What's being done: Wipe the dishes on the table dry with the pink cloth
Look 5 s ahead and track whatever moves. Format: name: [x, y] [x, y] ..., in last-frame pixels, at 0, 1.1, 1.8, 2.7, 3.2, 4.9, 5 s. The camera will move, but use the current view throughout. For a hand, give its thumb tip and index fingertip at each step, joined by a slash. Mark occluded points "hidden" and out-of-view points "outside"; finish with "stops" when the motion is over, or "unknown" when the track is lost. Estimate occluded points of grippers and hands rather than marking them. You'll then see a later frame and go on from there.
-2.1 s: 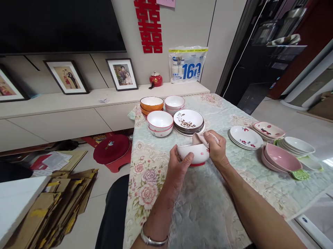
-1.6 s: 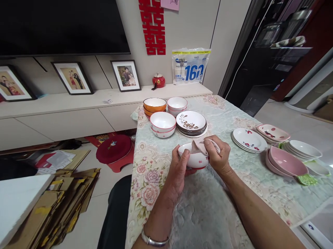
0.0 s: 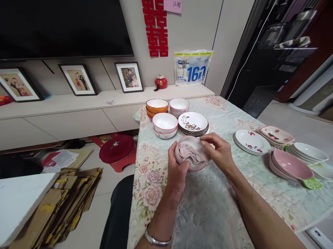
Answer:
white bowl with red rim: [192, 154] [188, 149] [189, 146] hidden hidden hidden [191, 148]
pink cloth: [191, 151] [183, 154] [182, 151] [186, 151] [184, 152] [182, 151] [179, 154]
left hand: [189, 162]/[178, 142] [182, 149]/[175, 142] [183, 148]/[176, 144] unknown
right hand: [202, 143]/[199, 140] [187, 170]/[181, 165] [184, 164]/[183, 161] [194, 161]/[187, 159] [193, 165]/[185, 164] [194, 167]/[184, 165] [191, 167]/[184, 166]

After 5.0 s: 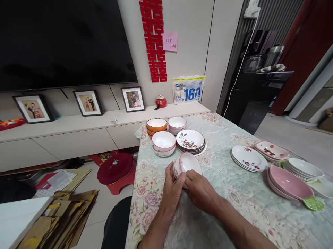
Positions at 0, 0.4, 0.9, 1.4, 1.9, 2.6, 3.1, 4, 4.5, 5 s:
white bowl with red rim: [188, 167] [185, 167] [185, 167] [185, 168] [180, 169] [189, 183] [199, 196] [189, 182] [184, 177] [188, 179]
pink cloth: [177, 173] [180, 170] [181, 169] [182, 169] [203, 164] [209, 175] [205, 174] [197, 171] [196, 183] [199, 170]
right hand: [189, 187]/[182, 185] [193, 186]/[184, 186] [193, 186]/[184, 185] [191, 187]/[186, 186] [214, 168]/[205, 159] [209, 180]/[194, 157] unknown

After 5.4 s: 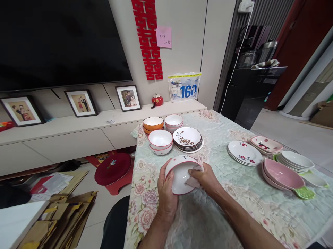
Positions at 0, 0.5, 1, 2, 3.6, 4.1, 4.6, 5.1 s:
white bowl with red rim: [182, 174] [181, 173] [172, 168] [206, 148] [236, 126] [235, 124] [237, 128] [237, 128]
pink cloth: [195, 178] [193, 183] [192, 181] [200, 182] [202, 183] [203, 184] [203, 183] [203, 188]
left hand: [172, 170]/[169, 160] [167, 166]/[171, 159] [163, 166]/[164, 158] [196, 180]/[180, 162] [197, 178]/[197, 170] [197, 181]/[199, 174] [196, 179]/[199, 173] [193, 186]/[200, 176]
right hand: [188, 170]/[186, 164] [191, 188]/[187, 180] [193, 198]/[184, 164] [212, 154]/[212, 155] [240, 125]/[243, 127] [231, 130]/[234, 127] unknown

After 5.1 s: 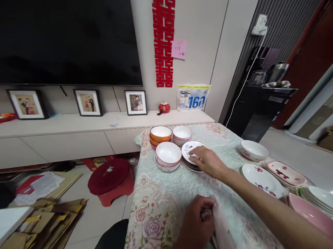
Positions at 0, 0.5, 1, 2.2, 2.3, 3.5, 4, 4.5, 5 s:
white bowl with red rim: [169, 154] [168, 151] [174, 154] [197, 191] [194, 192] [187, 188] [196, 198] [193, 190] [203, 203]
pink cloth: [221, 225] [210, 223] [209, 226] [205, 182] [190, 183] [209, 188] [207, 184] [204, 190] [209, 186]
left hand: [207, 220]/[215, 207] [205, 200]/[205, 194] [196, 191]/[197, 189] [189, 186]/[187, 175] [190, 187]/[187, 175] [186, 188]/[176, 176] [194, 193]/[187, 181] [206, 208]/[182, 179] [208, 216]/[192, 179]
right hand: [193, 157]/[190, 153] [164, 165]/[167, 165] [178, 170]/[175, 175] [210, 185]/[206, 177] [198, 186]/[192, 183] [204, 185]/[204, 182] [205, 185]/[204, 179] [198, 190]/[197, 178] [209, 187]/[206, 173]

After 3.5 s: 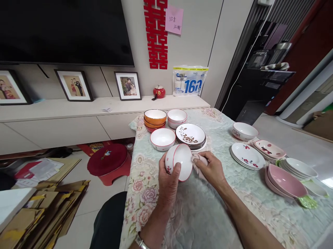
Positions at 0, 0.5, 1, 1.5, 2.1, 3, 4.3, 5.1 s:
white bowl with red rim: [179, 163] [187, 170] [185, 165] [194, 174] [191, 172] [197, 175] [196, 175] [201, 175]
pink cloth: [199, 162] [197, 158] [194, 164] [199, 160] [199, 160] [202, 161] [208, 163] [217, 174]
left hand: [178, 162]/[169, 153] [185, 165]/[179, 157] [195, 177]/[174, 155] [197, 183]/[184, 155] [193, 185]/[182, 157] [197, 186]/[187, 158] [189, 172]/[184, 159] [199, 191]/[193, 159]
right hand: [195, 160]/[196, 158] [196, 160]/[195, 155] [189, 164]/[190, 156] [199, 162]/[197, 150] [196, 163]/[197, 153] [200, 161]/[199, 150] [207, 151]/[201, 151] [209, 154]/[206, 156]

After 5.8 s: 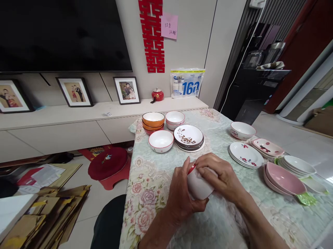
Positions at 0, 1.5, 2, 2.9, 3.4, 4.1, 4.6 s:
white bowl with red rim: [199, 183] [188, 178] [187, 174] [184, 172] [188, 176] stops
pink cloth: [207, 170] [202, 166] [201, 171] [196, 172] [204, 170] [203, 161] [203, 163]
left hand: [203, 196]/[188, 158] [191, 179]/[178, 158] [183, 171]/[173, 157] [176, 169]/[170, 157] [192, 184]/[182, 159] [187, 174]/[177, 158] [185, 175]/[176, 158]
right hand: [202, 169]/[196, 172] [200, 169]/[193, 160] [193, 166]/[191, 162] [189, 169]/[187, 166] [202, 168]/[196, 158] [197, 166]/[194, 158] [195, 167]/[193, 157]

